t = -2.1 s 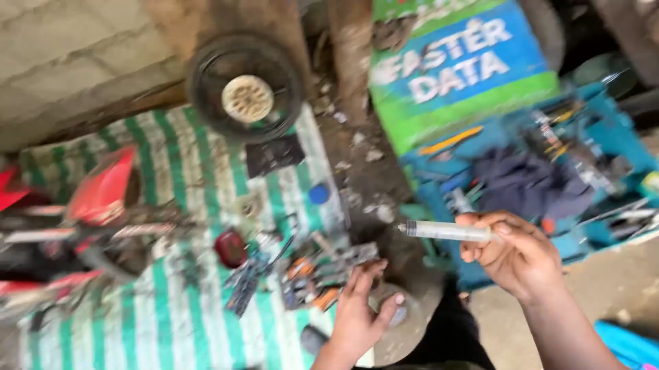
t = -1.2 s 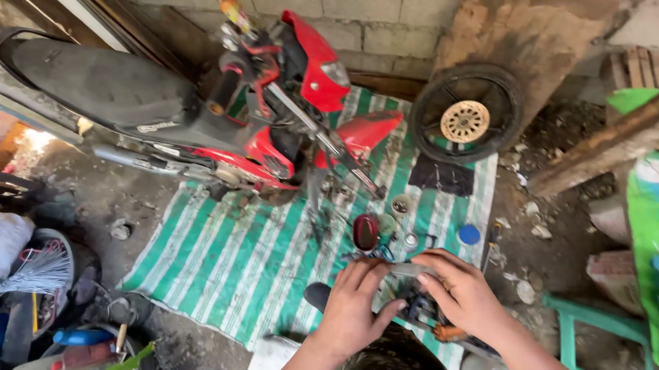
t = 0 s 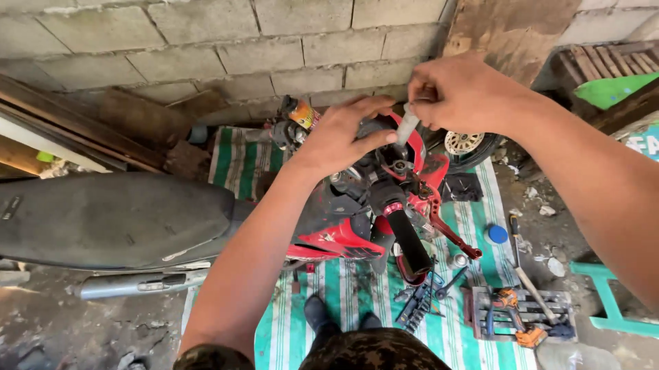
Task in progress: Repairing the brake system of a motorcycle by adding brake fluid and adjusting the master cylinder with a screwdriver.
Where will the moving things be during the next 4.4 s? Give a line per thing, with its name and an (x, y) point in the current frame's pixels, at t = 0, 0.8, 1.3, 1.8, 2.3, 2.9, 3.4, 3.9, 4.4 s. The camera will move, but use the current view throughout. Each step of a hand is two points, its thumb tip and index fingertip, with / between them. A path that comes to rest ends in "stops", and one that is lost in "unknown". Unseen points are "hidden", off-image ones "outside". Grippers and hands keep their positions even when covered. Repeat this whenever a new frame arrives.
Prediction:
clear plastic syringe: (408, 125) (402, 122) (400, 130) stops
left hand: (398, 136)/(396, 102) (403, 134)/(417, 134) (395, 143)/(396, 149) (396, 144)/(401, 149) (396, 150)/(409, 151) (392, 142)/(392, 157) (392, 140)/(394, 157) (393, 142)/(401, 158) (394, 144)/(405, 157)
right hand: (418, 108)/(418, 113) (402, 127)/(407, 119) (395, 136)/(404, 130) (398, 136)/(410, 126) (398, 133)/(405, 128) (402, 133)/(410, 126) (400, 128)/(413, 120) (402, 125)/(419, 117) (407, 128)/(423, 116)

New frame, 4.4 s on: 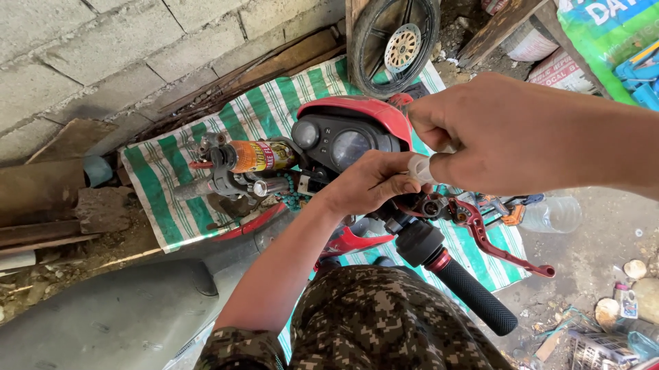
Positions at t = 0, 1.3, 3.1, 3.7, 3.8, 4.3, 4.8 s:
clear plastic syringe: (422, 170) (426, 175) (523, 173) (493, 184) (490, 182) (510, 182) (511, 208)
left hand: (418, 184)/(429, 185) (419, 186)/(431, 178) (276, 211)/(302, 190) (315, 224)/(325, 218) (314, 224)/(323, 217) (317, 226)/(323, 217) (332, 235)/(336, 228)
right hand: (439, 166)/(463, 149) (439, 175)/(475, 162) (595, 198)/(587, 192) (525, 202)/(517, 197) (524, 201)/(517, 195) (540, 211)/(532, 200) (526, 247)/(518, 244)

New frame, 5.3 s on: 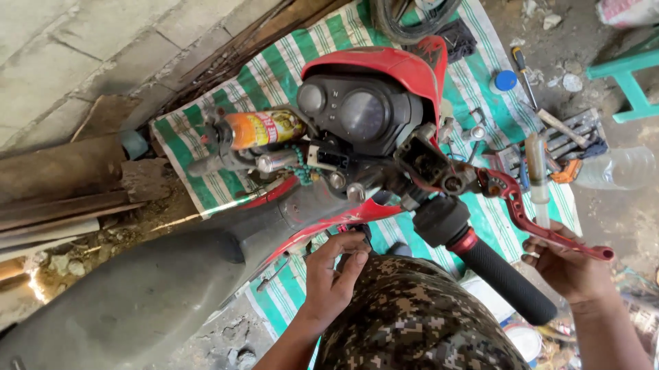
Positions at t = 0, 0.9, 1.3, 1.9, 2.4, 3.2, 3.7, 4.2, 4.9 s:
clear plastic syringe: (539, 183) (448, 273) (441, 296) (495, 274) (529, 223) (503, 175) (507, 167) stops
yellow-handled screwdriver: hidden hidden hidden hidden hidden (473, 174) (473, 174) (458, 179) (494, 201)
left hand: (364, 253)/(365, 236) (471, 327)/(451, 296) (474, 332)/(456, 331) (480, 310)/(468, 298) (506, 243)/(496, 241) (505, 220)/(495, 228) (496, 237)/(488, 243) (473, 249)/(470, 254) (466, 251)/(461, 259)
right hand: (550, 237)/(540, 226) (474, 332)/(467, 320) (470, 346)/(463, 332) (510, 324)/(506, 316) (539, 251)/(540, 245) (521, 186)/(517, 183) (522, 181)/(525, 178) (462, 186)/(462, 184) (467, 190)/(466, 190)

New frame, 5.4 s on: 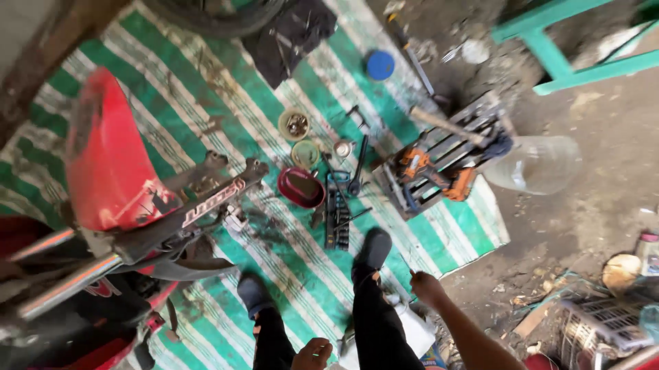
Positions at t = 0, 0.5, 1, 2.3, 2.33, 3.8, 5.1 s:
yellow-handled screwdriver: (413, 271) (448, 337) hidden outside outside outside outside
motorcycle handlebar assembly with gauges and red cowl: outside outside outside outside outside (6, 257) (47, 284)
left hand: (332, 343)/(330, 342) (344, 354)/(343, 348) outside outside outside unknown
right hand: (415, 284)/(414, 280) (447, 341)/(444, 335) (398, 356)/(395, 340) outside outside outside outside

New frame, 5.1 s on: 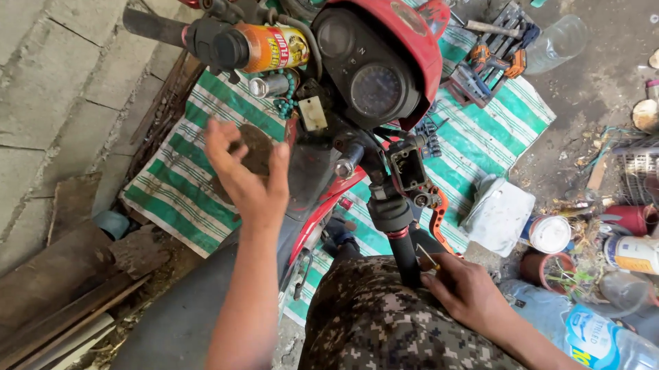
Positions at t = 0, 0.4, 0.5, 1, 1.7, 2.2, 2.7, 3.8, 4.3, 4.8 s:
yellow-handled screwdriver: (433, 264) (446, 260) (446, 255) (440, 248) (458, 252) (491, 221) (492, 222) (462, 246) (471, 242) (484, 223)
motorcycle handlebar assembly with gauges and red cowl: (371, 82) (371, 83) (374, 81) (389, 76) (377, 77) (379, 79) (379, 79) (364, 83) (366, 81) (374, 82)
left hand: (276, 145)/(211, 120) (230, 128)/(172, 108) (223, 147)/(181, 131) (159, 241)/(143, 234) (422, 248)/(415, 244) (423, 251)/(429, 222) (422, 253)/(433, 223) (418, 253)/(426, 227) (420, 251)/(427, 232) (420, 252)/(423, 226)
right hand: (424, 279)/(423, 267) (443, 270)/(432, 258) (442, 270)/(434, 258) (431, 269)/(439, 256) (462, 265)/(450, 250) (499, 240)/(490, 216) (505, 244)/(493, 216) (473, 263)/(460, 235) (473, 253)/(467, 226) (492, 243)/(487, 216)

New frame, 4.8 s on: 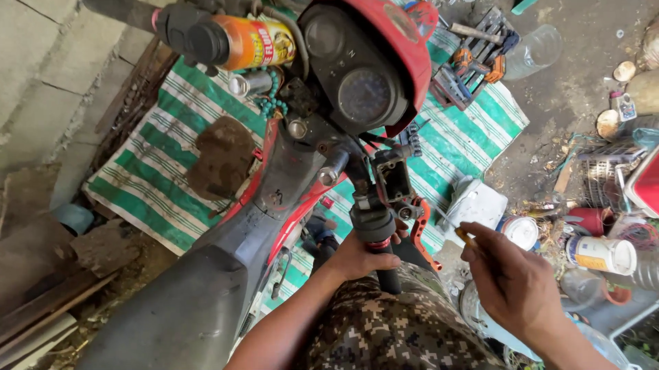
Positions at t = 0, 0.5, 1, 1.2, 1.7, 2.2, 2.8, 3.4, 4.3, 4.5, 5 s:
yellow-handled screwdriver: (461, 233) (436, 199) (424, 197) (423, 200) (430, 198) (452, 223) (438, 243) (494, 229) (511, 196) (474, 206) (427, 186)
motorcycle handlebar assembly with gauges and red cowl: (357, 84) (367, 83) (363, 82) (364, 83) (362, 78) (360, 78) (360, 91) (373, 87) (372, 93) (368, 94) (362, 96)
left hand: (398, 259)/(402, 233) (401, 260)/(404, 238) (398, 260)/(403, 252) (398, 258)/(403, 252) (401, 255)/(408, 239) (401, 257)/(410, 249) (397, 261)/(395, 263) (396, 256)/(389, 260) (403, 256)/(403, 248) (402, 254)/(401, 251) (399, 256)/(391, 256)
right hand: (469, 254)/(465, 227) (447, 226)/(438, 199) (435, 227)/(427, 200) (437, 237)/(425, 205) (453, 240)/(434, 204) (449, 282)/(438, 228) (446, 261)/(443, 236) (532, 256)/(514, 231) (526, 198)/(520, 196) (494, 218)/(490, 200) (430, 197)/(429, 180)

